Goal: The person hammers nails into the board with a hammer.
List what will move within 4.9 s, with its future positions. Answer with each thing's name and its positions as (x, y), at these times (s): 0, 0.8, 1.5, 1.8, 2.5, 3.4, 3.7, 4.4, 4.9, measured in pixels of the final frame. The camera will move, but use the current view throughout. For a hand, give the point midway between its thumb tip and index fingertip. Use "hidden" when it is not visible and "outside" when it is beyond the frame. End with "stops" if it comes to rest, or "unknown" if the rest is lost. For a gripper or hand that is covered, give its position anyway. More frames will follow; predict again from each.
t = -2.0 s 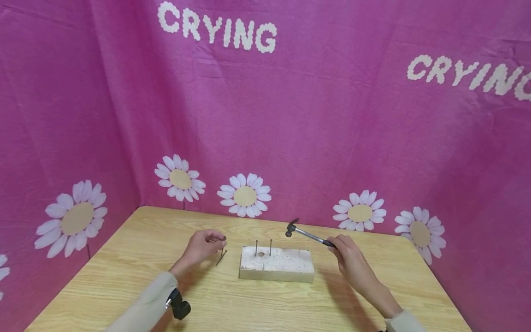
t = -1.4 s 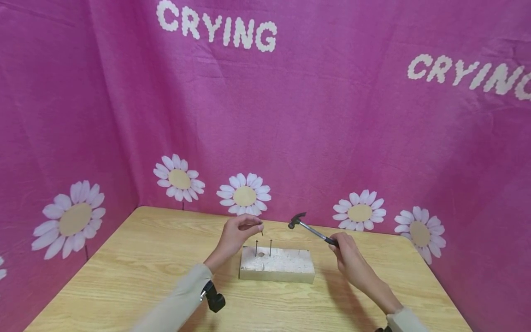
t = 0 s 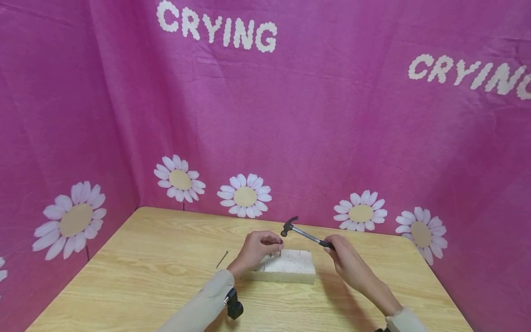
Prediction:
small claw hammer: (309, 236) (311, 233) (311, 231) (308, 237) (315, 220) (316, 218) (310, 235) (315, 217) (311, 228)
right hand: (325, 243) (327, 237) (327, 233) (325, 237) (329, 233) stops

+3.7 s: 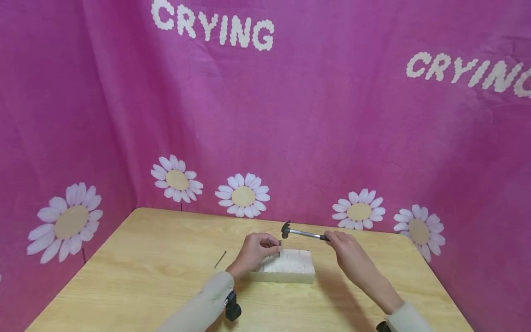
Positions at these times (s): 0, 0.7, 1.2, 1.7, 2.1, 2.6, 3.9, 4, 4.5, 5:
small claw hammer: (309, 234) (313, 216) (309, 227) (308, 235) (307, 226) (307, 236) (307, 236) (308, 236) (310, 231) (311, 229)

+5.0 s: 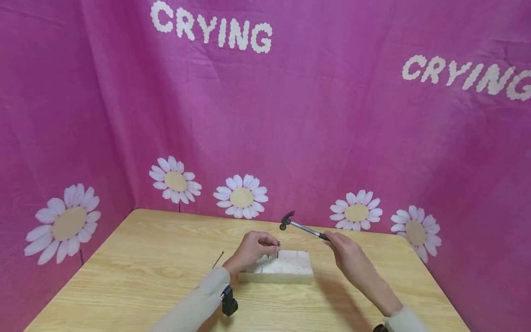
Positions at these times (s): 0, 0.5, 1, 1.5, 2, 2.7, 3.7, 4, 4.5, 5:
small claw hammer: (309, 230) (320, 228) (325, 233) (328, 240) stops
dark metal nail: (218, 259) (218, 259) (218, 259) (218, 259) (218, 261) (262, 235) (290, 248) stops
left hand: (282, 244) (265, 228) (234, 233) (225, 250) (220, 261) (267, 232) (296, 241) (296, 241) (296, 246) (298, 246)
right hand: (325, 236) (335, 235) (337, 240) (339, 244) (338, 249) (336, 247) stops

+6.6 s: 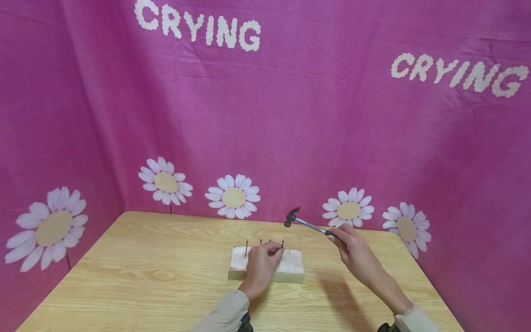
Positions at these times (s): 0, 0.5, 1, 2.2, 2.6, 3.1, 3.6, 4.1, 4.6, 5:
small claw hammer: (313, 226) (315, 221) (310, 229) (317, 221) (320, 221) (317, 218) (318, 220) (314, 224) (308, 242) (309, 243)

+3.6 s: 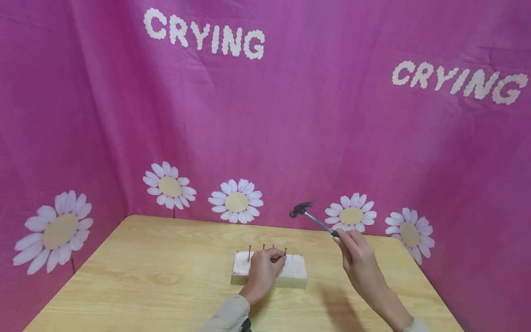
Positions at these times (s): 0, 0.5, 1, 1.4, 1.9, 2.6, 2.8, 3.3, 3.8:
small claw hammer: (321, 224) (317, 228) (311, 246) (312, 247) (316, 245) (321, 242) (327, 244) (340, 253) (331, 262)
left hand: (289, 252) (289, 253) (289, 253) (289, 253) (289, 253) (290, 250) (289, 249) (285, 248) (276, 245)
right hand: (332, 233) (331, 238) (327, 245) (328, 246) unknown

